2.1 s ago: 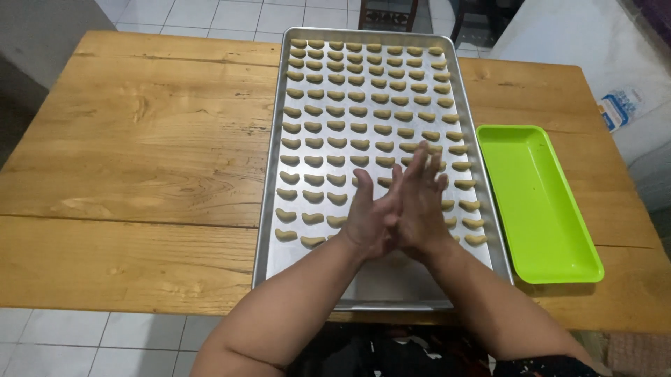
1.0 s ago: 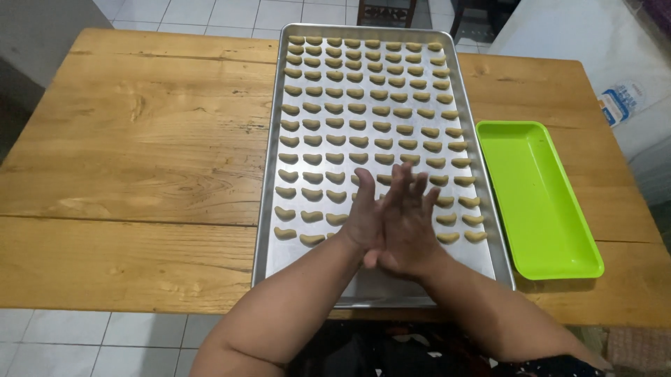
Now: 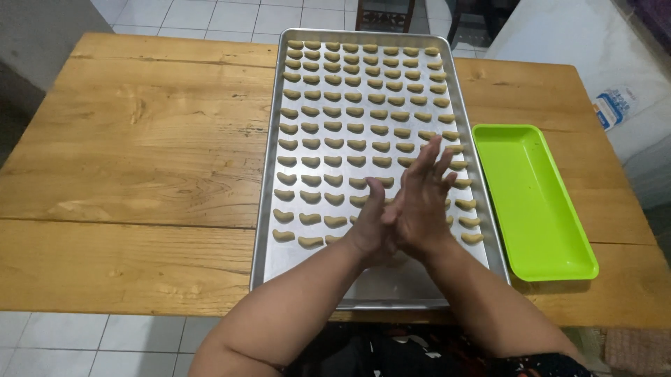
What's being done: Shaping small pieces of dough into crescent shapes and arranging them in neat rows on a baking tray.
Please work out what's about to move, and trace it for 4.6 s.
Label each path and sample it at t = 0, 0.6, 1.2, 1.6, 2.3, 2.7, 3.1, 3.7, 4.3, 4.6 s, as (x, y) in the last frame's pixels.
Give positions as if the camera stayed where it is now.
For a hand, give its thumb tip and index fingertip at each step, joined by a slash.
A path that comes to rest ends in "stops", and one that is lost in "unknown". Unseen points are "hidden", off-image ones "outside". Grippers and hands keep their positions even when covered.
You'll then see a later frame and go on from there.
left hand: (365, 165)/(432, 165) (356, 180)/(402, 172) (343, 171)/(416, 175) (350, 168)/(395, 173) (360, 249)/(412, 166) (361, 180)/(437, 181) (364, 170)/(436, 189) (364, 165)/(419, 180) (365, 175)/(427, 185) (343, 176)/(408, 170)
right hand: (382, 224)/(427, 149) (350, 272)/(376, 187) (428, 221)/(418, 147) (355, 279)/(369, 191) (368, 250)/(410, 172) (365, 243)/(408, 158) (364, 229)/(397, 161) (365, 280)/(369, 200) (376, 238)/(401, 157) (380, 248)/(395, 174)

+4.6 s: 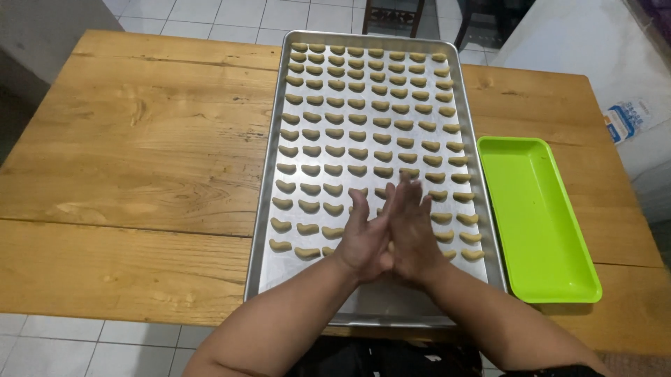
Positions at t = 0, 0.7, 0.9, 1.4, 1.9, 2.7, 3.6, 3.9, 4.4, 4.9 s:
left hand: (342, 193)/(409, 186) (355, 192)/(413, 196) (348, 190)/(422, 182) (355, 195)/(416, 193) (353, 190)/(423, 198) (358, 178)/(411, 182) (344, 186)/(416, 192) (358, 193)/(406, 195) (353, 190)/(414, 191) (340, 193)/(411, 174)
right hand: (377, 267)/(395, 190) (359, 315)/(371, 220) (392, 235)/(417, 169) (358, 280)/(395, 186) (345, 320)/(361, 216) (357, 287)/(370, 194) (358, 308)/(377, 215) (350, 307)/(378, 213) (360, 309)/(374, 217) (380, 261)/(399, 182)

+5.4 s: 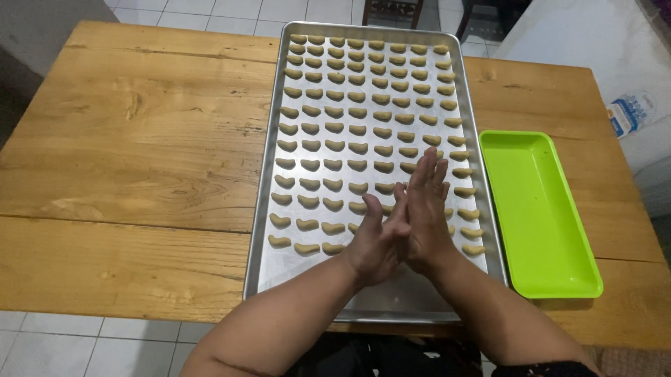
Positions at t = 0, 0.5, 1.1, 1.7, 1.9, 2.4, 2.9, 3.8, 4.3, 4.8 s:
left hand: (357, 194)/(419, 181) (365, 210)/(426, 176) (344, 187)/(411, 182) (363, 177)/(426, 180) (347, 184)/(415, 184) (337, 180)/(432, 172) (354, 188)/(421, 186) (344, 196)/(390, 176) (338, 194)/(405, 182) (346, 190)/(387, 181)
right hand: (396, 230)/(421, 161) (372, 274)/(401, 183) (372, 284)/(386, 190) (383, 262)/(410, 172) (373, 299)/(391, 200) (394, 256)/(417, 170) (392, 241)/(424, 159) (370, 299)/(392, 195) (399, 235)/(412, 159) (384, 248)/(388, 233)

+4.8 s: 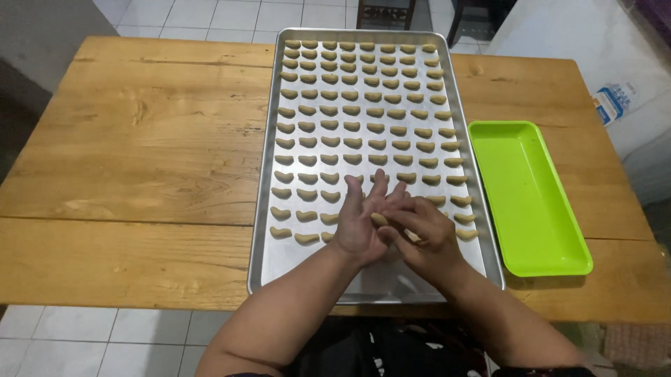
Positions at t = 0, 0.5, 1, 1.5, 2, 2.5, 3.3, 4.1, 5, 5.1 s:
small dough crescent: (380, 219) (361, 239) (345, 257) (336, 261) (361, 259) stops
left hand: (341, 176)/(381, 171) (380, 227)/(369, 206) (324, 263)/(324, 244) (324, 266)/(331, 256) (331, 265)/(335, 259) (332, 271)/(335, 261) (336, 273)/(341, 266) (267, 229)/(259, 220) (270, 236)/(265, 215) (282, 244)/(282, 228)
right hand: (378, 228)/(382, 215) (362, 262)/(367, 270) (352, 261)/(346, 257) (337, 273)/(336, 262) (389, 261)/(384, 255) (386, 274)/(387, 259) (363, 274)/(361, 265) (409, 296)/(415, 293) (431, 267)/(431, 256) (442, 247)/(443, 234)

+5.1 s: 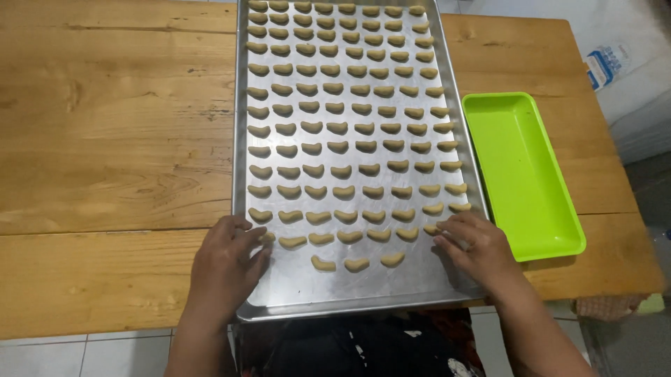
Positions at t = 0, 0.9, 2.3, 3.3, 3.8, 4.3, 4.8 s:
left hand: (266, 250)/(264, 233) (289, 253)/(289, 235) (321, 281)/(321, 271) (321, 246)/(318, 238) (321, 255)/(319, 246) (314, 254)/(316, 240) (295, 256)/(295, 238)
right hand: (438, 241)/(438, 226) (417, 245)/(414, 231) (396, 280)/(392, 271) (351, 245)/(348, 234) (370, 247)/(369, 233) (382, 251)/(379, 234) (415, 253)/(411, 229)

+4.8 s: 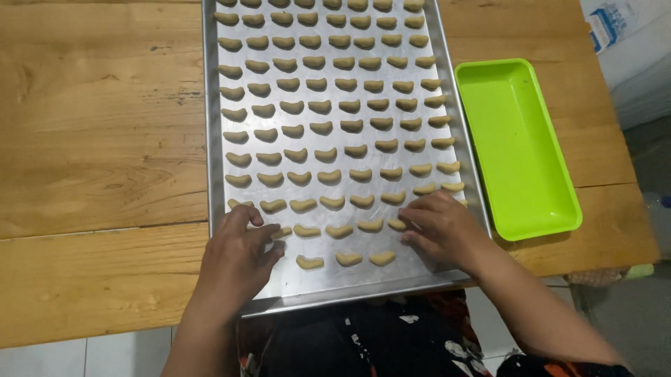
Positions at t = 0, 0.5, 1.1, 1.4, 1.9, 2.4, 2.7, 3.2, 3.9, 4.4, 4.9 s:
small dough crescent: (280, 232) (279, 232) (279, 232) (279, 232) (279, 232) (279, 232) (279, 232) (263, 235) (256, 263) hidden hidden
small dough crescent: hidden hidden (451, 207) (455, 217) (453, 220) stops
left hand: (279, 248)/(278, 230) (330, 259)/(339, 231) (379, 246)/(386, 236) (365, 248)/(374, 218) (321, 249)/(325, 219) (264, 241)/(267, 219) (237, 236)/(239, 233) (230, 239)/(235, 241) (246, 238)/(250, 192) (216, 229)/(294, 190) (237, 221)/(318, 180)
right hand: (405, 238)/(400, 213) (426, 229)/(423, 221) (451, 214)/(451, 206) (457, 224)/(458, 220) (457, 226)/(452, 222) (441, 224)/(436, 213) (390, 233)/(381, 212) (278, 236)/(273, 231) (265, 268)/(256, 250) (274, 358)/(232, 264) (274, 268)/(282, 167)

